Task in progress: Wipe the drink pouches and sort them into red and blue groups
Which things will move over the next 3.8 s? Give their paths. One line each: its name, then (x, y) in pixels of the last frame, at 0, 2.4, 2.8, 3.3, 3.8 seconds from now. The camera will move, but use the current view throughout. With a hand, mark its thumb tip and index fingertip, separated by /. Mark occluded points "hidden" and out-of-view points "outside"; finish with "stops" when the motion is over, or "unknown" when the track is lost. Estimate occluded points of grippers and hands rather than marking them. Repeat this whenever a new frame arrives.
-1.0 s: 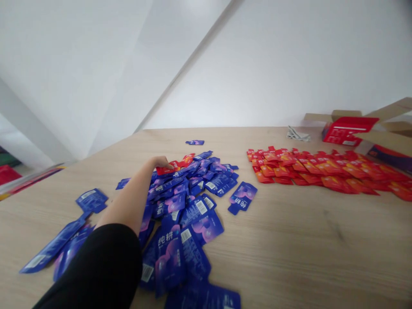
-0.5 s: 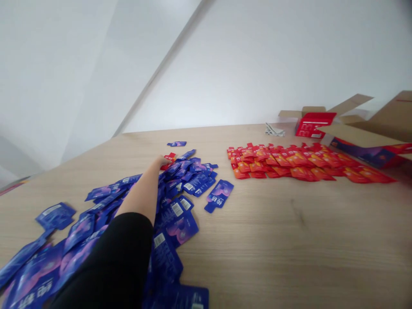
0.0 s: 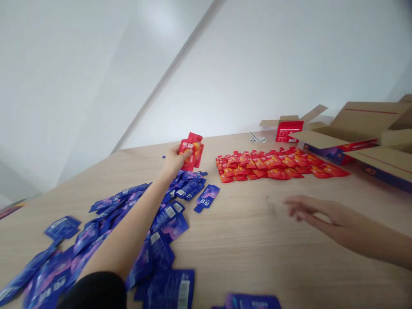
blue drink pouch: (251, 302) (251, 302) (263, 293) (241, 216) (232, 203)
blue drink pouch: (207, 197) (207, 197) (207, 197) (213, 192) (214, 188)
left hand: (196, 151)/(193, 150) outside/(243, 285) outside/(250, 275) (219, 203)/(212, 194) (215, 198)/(212, 195)
right hand: (290, 208)/(277, 197) (264, 155)/(260, 152) outside/(257, 307) (241, 228)/(243, 214) (230, 206)/(237, 190)

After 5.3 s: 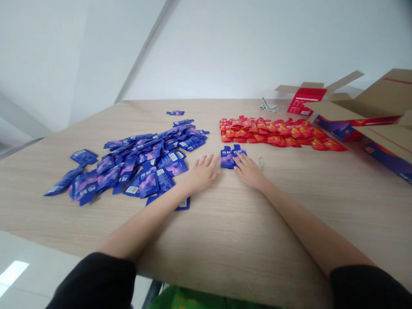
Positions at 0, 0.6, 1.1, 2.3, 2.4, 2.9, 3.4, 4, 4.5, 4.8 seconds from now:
blue drink pouch: (181, 203) (179, 205) (218, 233) (252, 156) stops
blue drink pouch: (176, 168) (176, 168) (176, 168) (176, 168) (176, 168) (179, 168) (183, 172) (228, 175) (279, 152) (264, 155)
left hand: (217, 174)/(218, 160) (171, 209)/(180, 201) (219, 231)/(224, 232) (239, 171)/(239, 158) (229, 170)/(229, 158) (178, 175)/(169, 159) (185, 180)/(177, 169) (220, 178)/(220, 180) (260, 166)/(262, 153) (251, 174)/(254, 164)
right hand: (236, 167)/(234, 157) (238, 186)/(226, 180) (237, 232)/(216, 223) (261, 168)/(254, 163) (264, 168)/(258, 166) (257, 177)/(256, 180) (259, 180)/(257, 183) (241, 183)/(235, 167) (293, 158)/(284, 155) (276, 164)/(263, 160)

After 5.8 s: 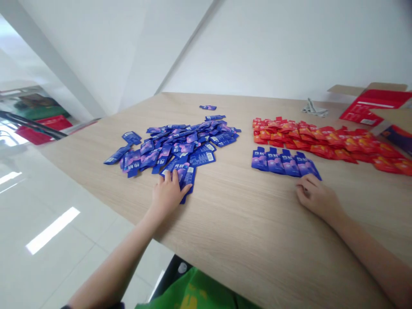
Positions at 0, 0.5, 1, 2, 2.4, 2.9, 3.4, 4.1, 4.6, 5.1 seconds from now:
blue drink pouch: (179, 173) (204, 182) (295, 199) (323, 164) stops
blue drink pouch: (189, 180) (210, 192) (202, 189) (202, 189) (202, 189) (201, 192) (213, 209) (314, 192) (344, 169) (342, 168)
left hand: (187, 182)/(176, 172) (195, 181)/(197, 187) (270, 196)/(269, 207) (306, 184)/(310, 173) (305, 185)/(310, 172) (205, 189)/(200, 174) (212, 191)/(210, 181) (287, 174)/(280, 176) (319, 178)/(327, 167) (318, 182)/(320, 171)
right hand: (299, 187)/(298, 186) (287, 203)/(280, 201) (273, 215)/(267, 206) (331, 174)/(315, 168) (327, 182)/(316, 169) (334, 185)/(322, 182) (289, 209)/(277, 207) (331, 199)/(318, 194) (363, 180)/(349, 168) (337, 184)/(338, 169)

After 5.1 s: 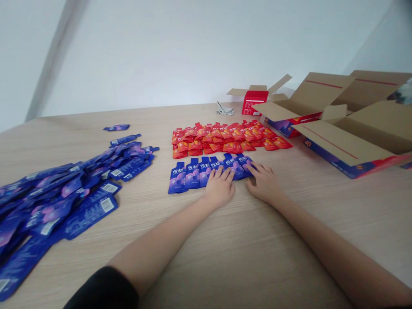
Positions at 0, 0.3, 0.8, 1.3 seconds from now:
blue drink pouch: (217, 165) (217, 165) (217, 165) (219, 173)
left hand: (234, 185)/(235, 172) (232, 179)/(230, 164) (231, 180)/(225, 168) (204, 185)/(201, 170)
right hand: (249, 179)/(246, 165) (245, 178)/(243, 161) (238, 182)/(235, 167) (234, 187)/(231, 168)

